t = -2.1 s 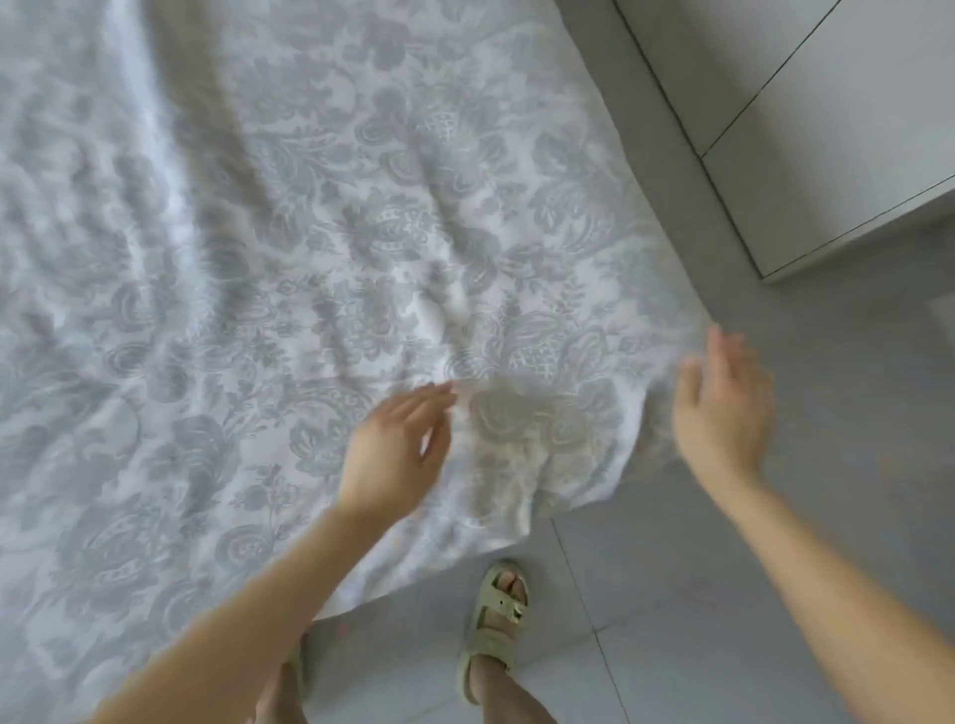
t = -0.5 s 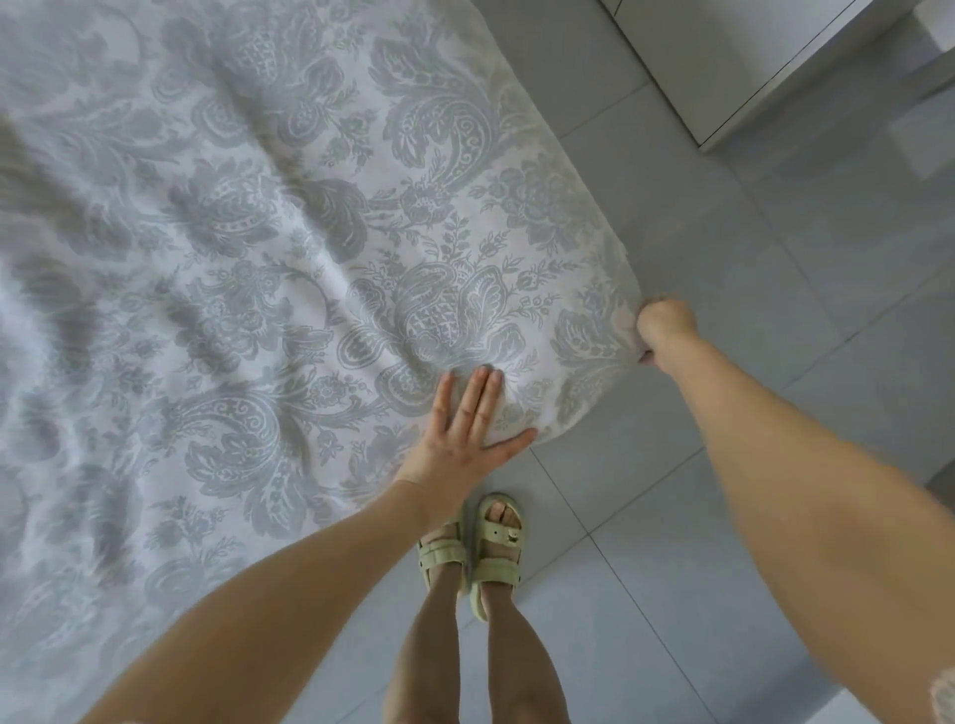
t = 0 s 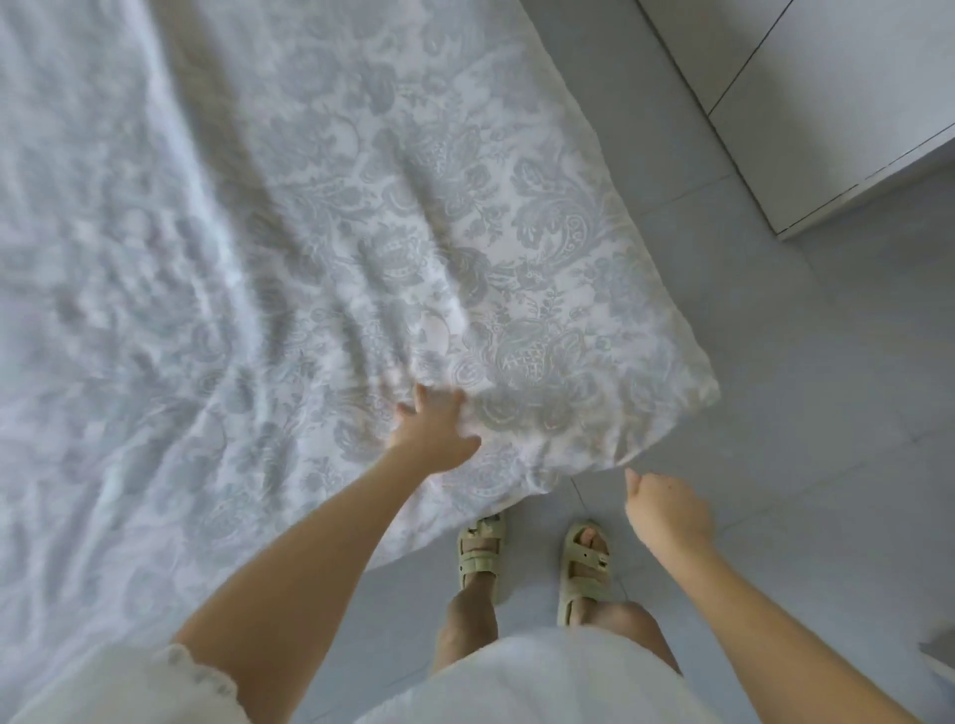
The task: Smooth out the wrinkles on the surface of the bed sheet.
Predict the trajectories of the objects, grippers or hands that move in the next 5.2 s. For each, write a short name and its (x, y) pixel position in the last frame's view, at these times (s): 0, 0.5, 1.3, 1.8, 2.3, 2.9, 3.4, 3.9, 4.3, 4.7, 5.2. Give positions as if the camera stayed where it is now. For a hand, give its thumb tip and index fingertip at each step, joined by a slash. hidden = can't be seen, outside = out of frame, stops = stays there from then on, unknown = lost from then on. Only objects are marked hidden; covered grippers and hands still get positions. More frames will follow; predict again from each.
grey floral bed sheet: (298, 284) (106, 133) (106, 133) (106, 133) (231, 208) (290, 255) (275, 220) (235, 69) outside outside outside
left hand: (476, 432)/(457, 390) (562, 224)/(544, 237) (535, 8)/(495, 47) outside (336, 134)/(310, 161) (398, 246)/(374, 280) (446, 259)/(450, 279) (294, 3)/(284, 29) outside outside outside
right hand: (638, 464)/(649, 473) (895, 126)/(888, 176) outside outside (307, 58)/(268, 77) (303, 145)/(256, 154) (345, 205)/(320, 228) outside outside outside outside

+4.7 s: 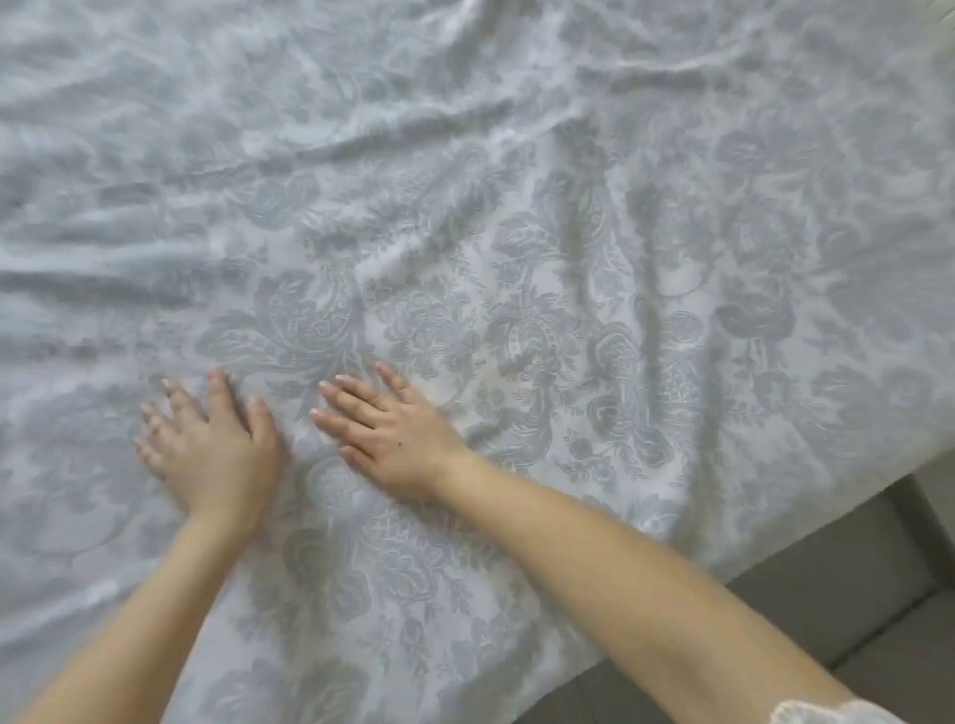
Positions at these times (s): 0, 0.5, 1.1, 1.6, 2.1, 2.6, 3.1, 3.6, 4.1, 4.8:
grey floral bed sheet: (463, 306) (513, 302) (545, 298) (682, 242) (699, 163) (823, 122) (678, 48) outside outside (713, 13)
left hand: (258, 395)/(214, 371) (456, 444)/(440, 413) (405, 531)/(387, 507) (736, 292)/(704, 249) (728, 128)/(686, 104) (939, 264)/(904, 227) (712, 185)/(707, 175) (368, 174)/(320, 184) outside outside
right hand: (344, 433)/(321, 396) (517, 423)/(514, 384) (567, 474)/(549, 431) (909, 276)/(912, 239) (871, 98)/(868, 65) outside (919, 139)/(915, 174) (486, 184)/(445, 171) outside outside

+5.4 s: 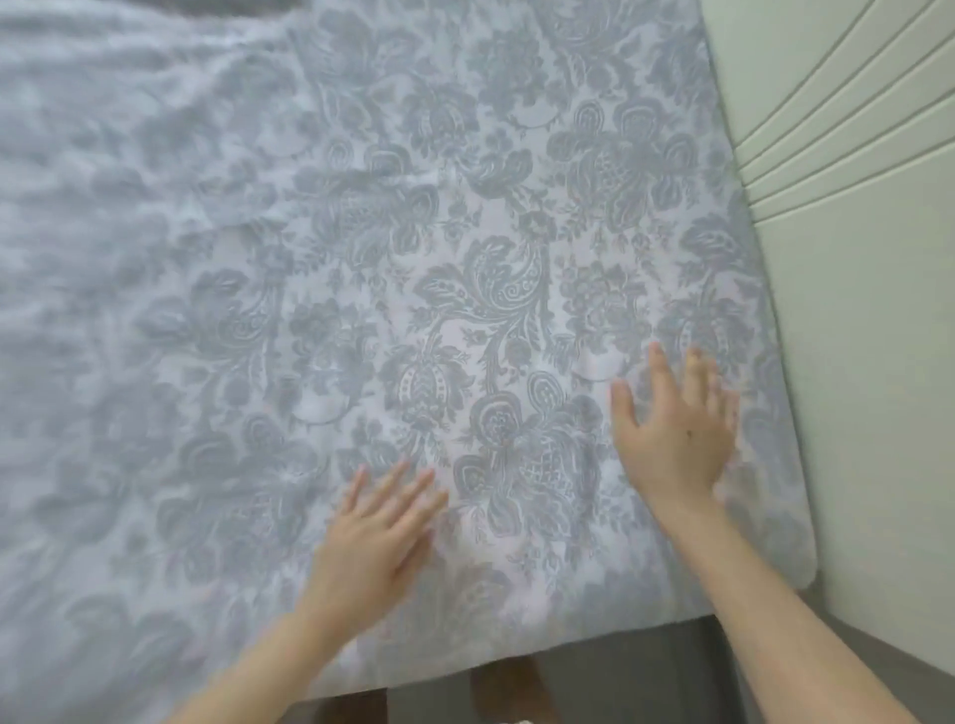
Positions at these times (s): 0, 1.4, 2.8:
grey floral bed sheet: (388, 321) (207, 143) (207, 143)
right hand: (620, 382)/(654, 351) outside unknown

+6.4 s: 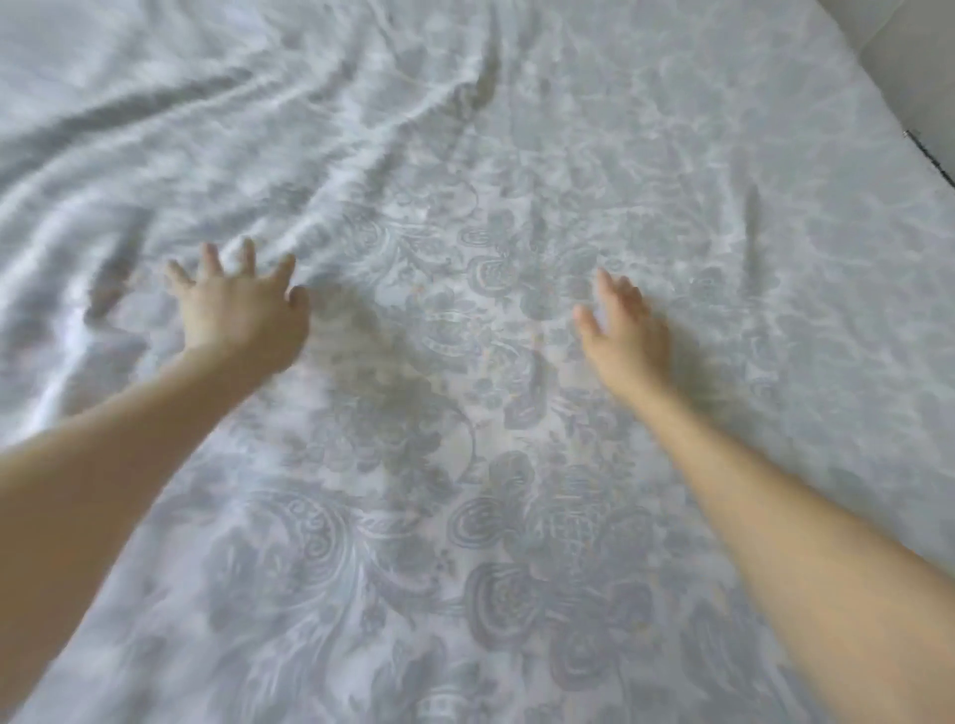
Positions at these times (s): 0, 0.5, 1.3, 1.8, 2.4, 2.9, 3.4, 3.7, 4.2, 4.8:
grey floral bed sheet: (477, 343) (496, 318) (550, 425) (482, 665) outside outside outside hidden hidden hidden
left hand: (300, 283)/(286, 249) (397, 232)/(375, 202) (237, 474)/(226, 423) outside/(278, 669) outside unknown
right hand: (586, 305)/(606, 267) (598, 228)/(624, 212) outside outside/(599, 719) outside outside outside outside unknown

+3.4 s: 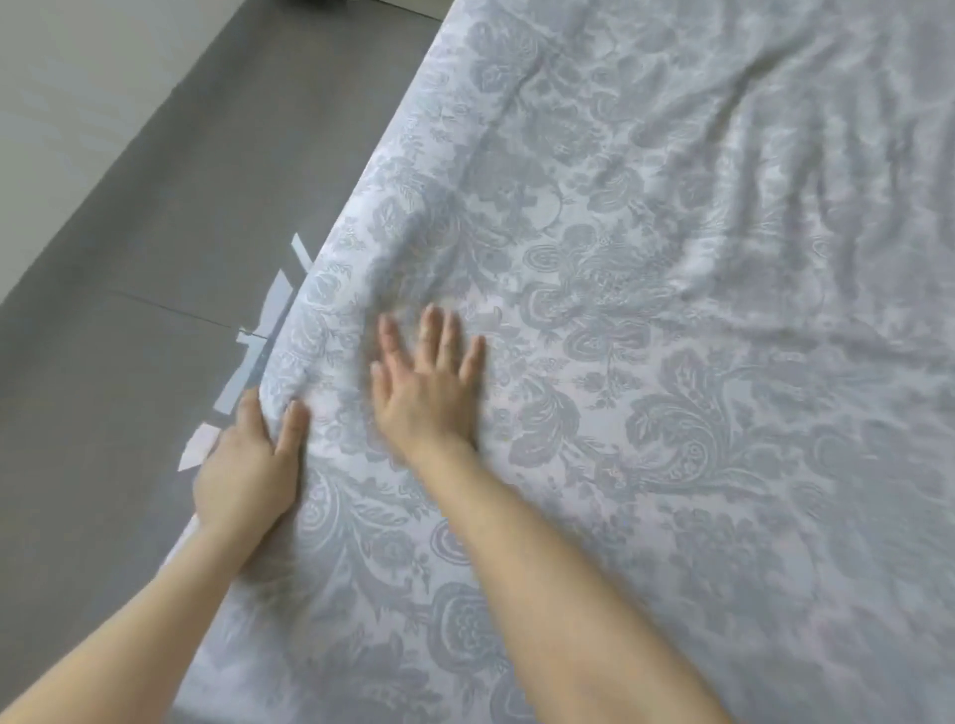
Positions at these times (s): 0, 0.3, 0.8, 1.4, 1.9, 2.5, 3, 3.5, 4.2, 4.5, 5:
grey floral bed sheet: (627, 343) (613, 272) (576, 229) (576, 229) (731, 109) outside outside outside outside outside outside
left hand: (297, 407)/(257, 389) (276, 409)/(269, 400) (188, 335)/(194, 374) outside/(478, 25) (683, 73)/(722, 52) (586, 4)/(577, 36) outside outside outside outside outside
right hand: (402, 359)/(420, 310) (557, 345)/(583, 307) (305, 465)/(350, 436) (726, 274)/(767, 286) (822, 281)/(881, 288) (623, 15)/(648, 16) outside (761, 32)/(797, 50) outside outside outside

